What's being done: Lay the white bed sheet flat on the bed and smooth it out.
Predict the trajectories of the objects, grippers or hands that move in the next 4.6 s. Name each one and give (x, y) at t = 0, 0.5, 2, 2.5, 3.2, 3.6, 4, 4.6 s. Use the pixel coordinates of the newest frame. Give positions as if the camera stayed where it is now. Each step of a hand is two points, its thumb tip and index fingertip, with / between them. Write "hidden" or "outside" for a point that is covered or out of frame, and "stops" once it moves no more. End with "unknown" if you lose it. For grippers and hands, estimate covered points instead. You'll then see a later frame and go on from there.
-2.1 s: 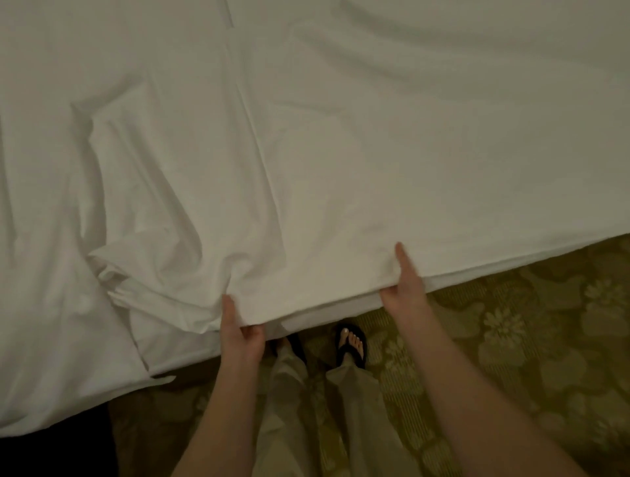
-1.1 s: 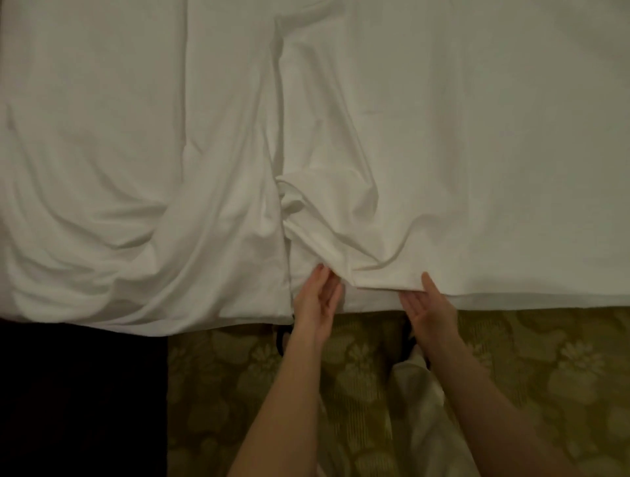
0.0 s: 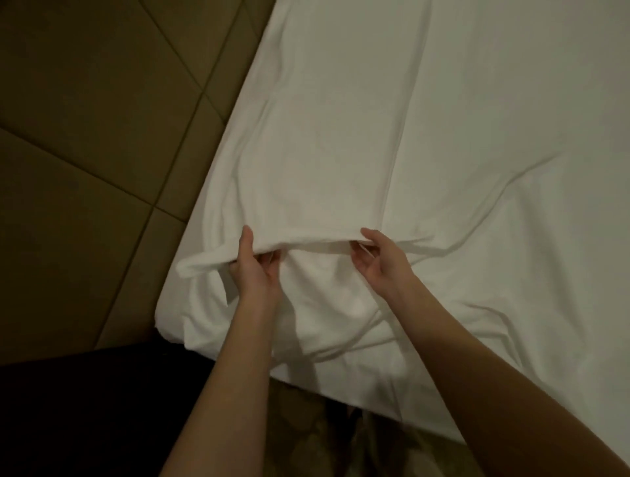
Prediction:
large white bed sheet: (463, 285) (370, 253) (347, 198) (318, 213) (297, 225) (302, 220) (351, 212) (351, 212)
left hand: (253, 226)/(253, 225) (228, 154)/(232, 159) (180, 270)/(183, 271) (182, 292)/(184, 296) (160, 306)/(160, 307) (170, 296)/(180, 299) (225, 220)/(239, 222) (269, 118)/(262, 107)
right hand: (357, 233)/(361, 234) (364, 145)/(353, 152) (293, 194)/(292, 191) (231, 266)/(225, 269) (195, 305)/(210, 310) (193, 278)/(185, 297) (285, 203)/(280, 213) (332, 112)/(342, 104)

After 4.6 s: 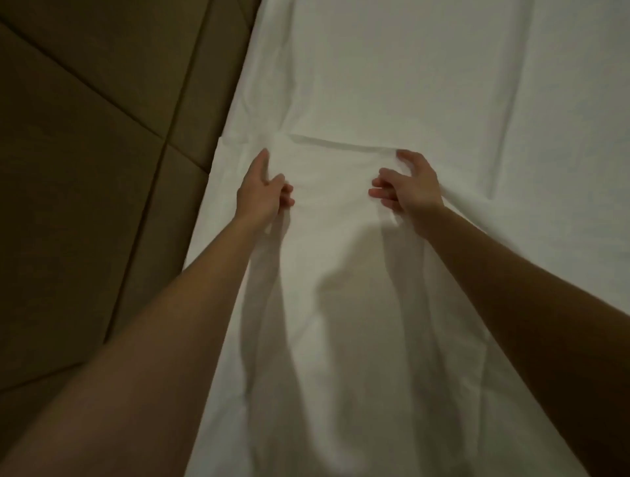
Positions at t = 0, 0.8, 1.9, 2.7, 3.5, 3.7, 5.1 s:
large white bed sheet: (374, 315) (436, 313) (607, 352) (581, 402) (608, 443) outside outside
left hand: (278, 176)/(264, 152) (388, 168)/(388, 168) (515, 177)/(512, 164) (524, 421)/(499, 358) outside outside outside
right hand: (381, 171)/(394, 152) (434, 180)/(437, 177) outside (602, 393)/(589, 339) outside outside outside

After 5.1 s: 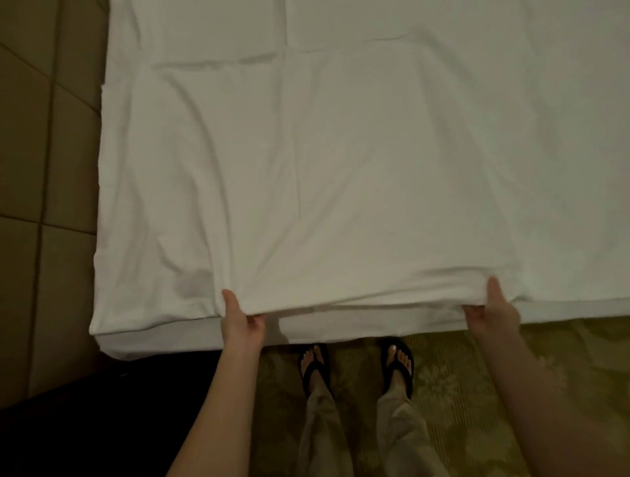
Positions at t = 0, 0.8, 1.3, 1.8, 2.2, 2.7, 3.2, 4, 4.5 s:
large white bed sheet: (394, 177) (305, 188) (307, 182) (358, 180) (447, 175) (524, 174) (510, 179) outside outside
left hand: (230, 284)/(243, 281) (151, 289)/(174, 282) (148, 281)/(168, 274) (210, 296)/(220, 292) (381, 286)/(380, 286) (411, 276)/(417, 275) (458, 270)/(452, 274) (618, 281)/(612, 277) outside
right hand: (535, 283)/(497, 282) (363, 275)/(356, 275) (325, 280)/(328, 277) (355, 287)/(353, 289) (537, 274)/(527, 275) (594, 259)/(573, 266) (598, 276)/(578, 276) outside outside

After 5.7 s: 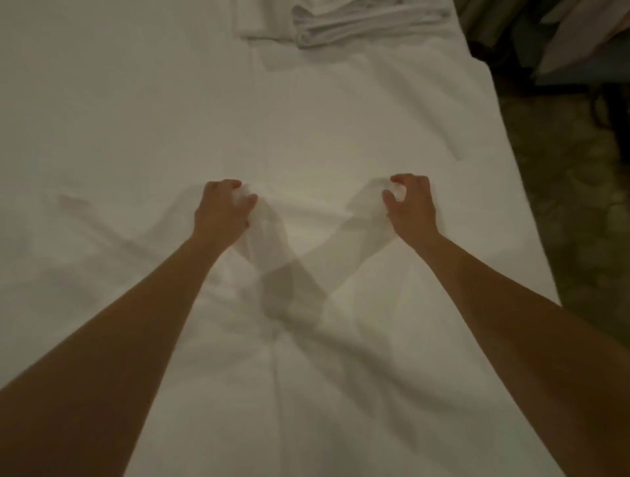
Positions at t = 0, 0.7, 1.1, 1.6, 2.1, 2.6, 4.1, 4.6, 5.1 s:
large white bed sheet: (266, 325) (339, 295) (345, 298) (356, 284) (320, 314) (178, 367) outside (141, 377) (317, 301)
left hand: (256, 194)/(242, 186) (311, 179)/(311, 180) (347, 173)/(342, 176) (375, 169)/(371, 173) (324, 250)/(313, 217) (156, 294)/(143, 259) outside (105, 316)/(90, 281) (425, 306)/(410, 272)
right hand: (383, 193)/(390, 182) (456, 161)/(469, 164) (461, 146)/(465, 158) (499, 138)/(503, 142) (409, 203)/(410, 178) (197, 289)/(209, 255) outside (131, 266)/(141, 229) (428, 269)/(427, 236)

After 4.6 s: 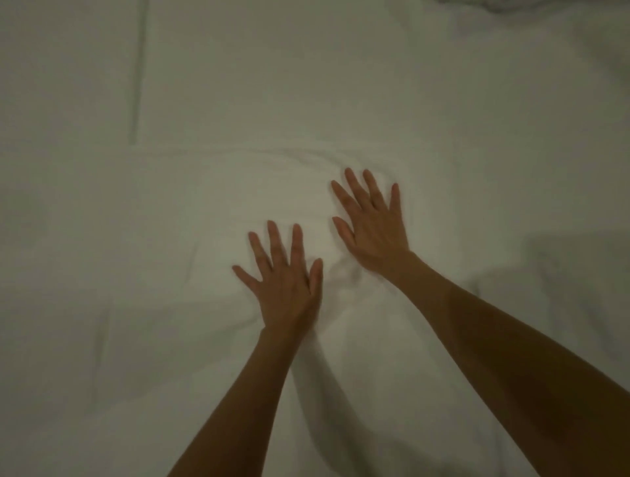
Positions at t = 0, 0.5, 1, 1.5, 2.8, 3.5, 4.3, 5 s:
large white bed sheet: (325, 325) (520, 272) (580, 285) outside outside outside outside (272, 309)
left hand: (316, 260)/(293, 229) (625, 284)/(602, 248) outside outside outside outside outside outside
right hand: (336, 217)/(337, 184) outside/(625, 212) outside outside outside outside outside outside

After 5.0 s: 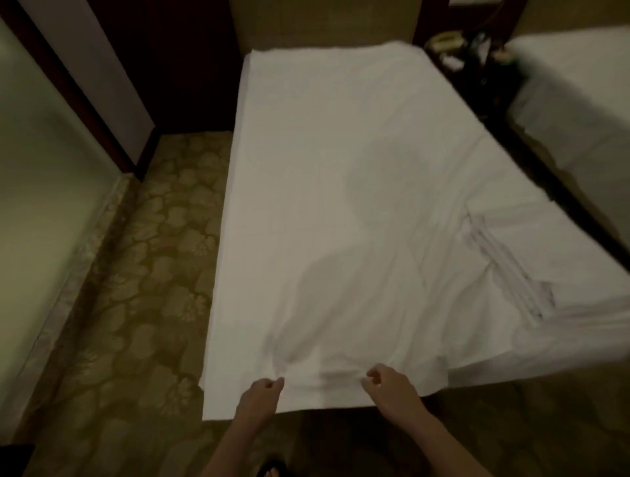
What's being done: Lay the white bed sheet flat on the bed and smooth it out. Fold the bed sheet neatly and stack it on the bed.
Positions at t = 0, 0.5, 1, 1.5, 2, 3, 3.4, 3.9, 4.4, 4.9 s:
stack of folded white linens: (546, 256) (546, 256) (546, 256) (546, 256) (546, 256) (546, 256) (534, 262) (545, 257) (504, 215) (360, 245)
left hand: (279, 375)/(282, 398) (270, 197)/(246, 230) (303, 19)/(278, 63) (473, 191)/(432, 196) outside/(583, 159) (569, 200)/(534, 204) (530, 260)/(507, 267) (559, 256)/(521, 260) (496, 214)/(472, 204) (351, 239)/(322, 237)
right hand: (360, 374)/(364, 374) (382, 163)/(398, 159) (352, 196)/(381, 198) (584, 103)/(593, 117) outside (591, 216)/(590, 219) (574, 250)/(589, 251) (581, 248)/(578, 247) (544, 202)/(549, 193) (391, 231)/(395, 225)

